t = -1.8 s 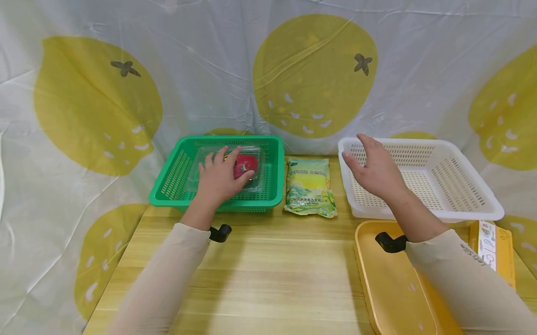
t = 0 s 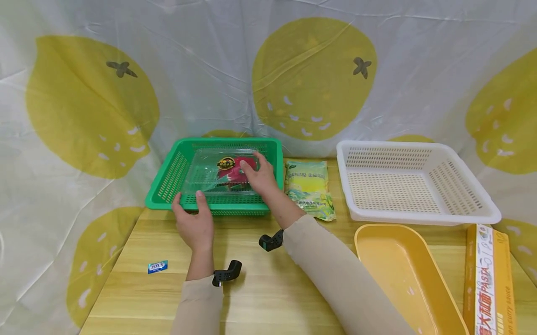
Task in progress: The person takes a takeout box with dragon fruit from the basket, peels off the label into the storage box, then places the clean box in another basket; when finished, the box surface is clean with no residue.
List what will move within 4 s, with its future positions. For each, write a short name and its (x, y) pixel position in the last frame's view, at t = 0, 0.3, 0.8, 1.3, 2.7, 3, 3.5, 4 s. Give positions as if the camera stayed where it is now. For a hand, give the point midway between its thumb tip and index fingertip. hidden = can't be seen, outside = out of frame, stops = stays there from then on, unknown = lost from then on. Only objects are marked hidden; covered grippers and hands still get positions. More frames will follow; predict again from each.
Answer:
clear plastic takeout box with dragon fruit: (224, 170) (223, 171) (223, 170) (223, 169) (246, 164) (260, 179) (287, 209) (294, 240)
round black and gold label sticker: (226, 164) (226, 164) (226, 164) (224, 163) (251, 155) (265, 170) (293, 200) (302, 231)
right hand: (242, 157) (242, 160) (242, 164) (239, 162) (277, 160) (294, 176) (327, 207) (337, 238)

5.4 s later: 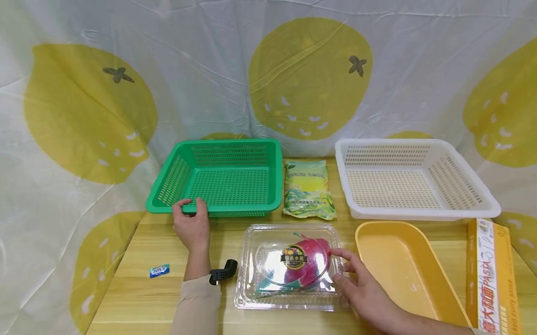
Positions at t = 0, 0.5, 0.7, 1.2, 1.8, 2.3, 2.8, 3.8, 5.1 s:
clear plastic takeout box with dragon fruit: (291, 266) (292, 266) (292, 266) (292, 266) (292, 266) (295, 267) (294, 266) (297, 265) (298, 256)
round black and gold label sticker: (294, 257) (294, 257) (294, 257) (294, 257) (294, 257) (294, 257) (294, 257) (297, 253) (298, 246)
left hand: (189, 200) (189, 201) (189, 200) (190, 197) (202, 197) (246, 228) (255, 241) (267, 240) (267, 231)
right hand: (327, 263) (328, 269) (328, 269) (321, 252) (311, 229) (305, 232) (303, 234) (290, 247) (293, 237)

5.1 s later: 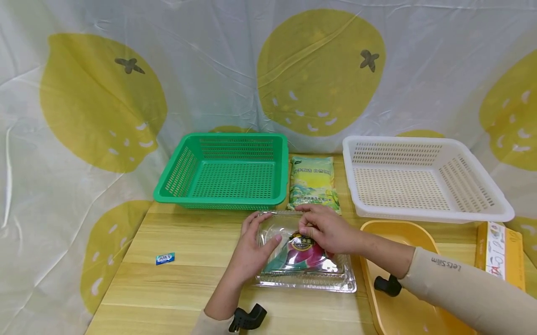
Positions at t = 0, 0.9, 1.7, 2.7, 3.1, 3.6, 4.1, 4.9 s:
round black and gold label sticker: (301, 242) (302, 240) (309, 213) (389, 233) (399, 243) (394, 243) stops
right hand: (296, 233) (298, 232) (309, 209) (392, 233) (400, 240) (401, 239) (428, 211) (435, 216)

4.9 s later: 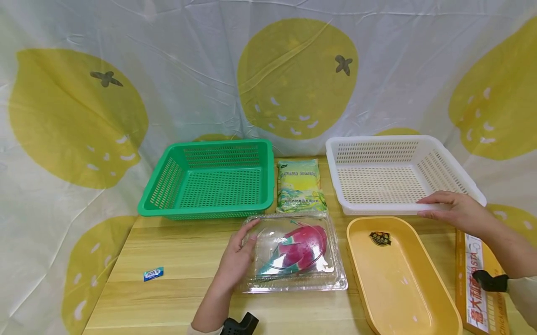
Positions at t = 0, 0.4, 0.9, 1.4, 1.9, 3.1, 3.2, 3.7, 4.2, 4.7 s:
clear plastic takeout box with dragon fruit: (294, 252) (293, 254) (298, 248) (321, 227) (360, 191) (391, 161) (390, 164) (390, 179) stops
left hand: (252, 228) (251, 230) (249, 224) (269, 200) (305, 165) (357, 138) (357, 141) (361, 154) (369, 152) (354, 160)

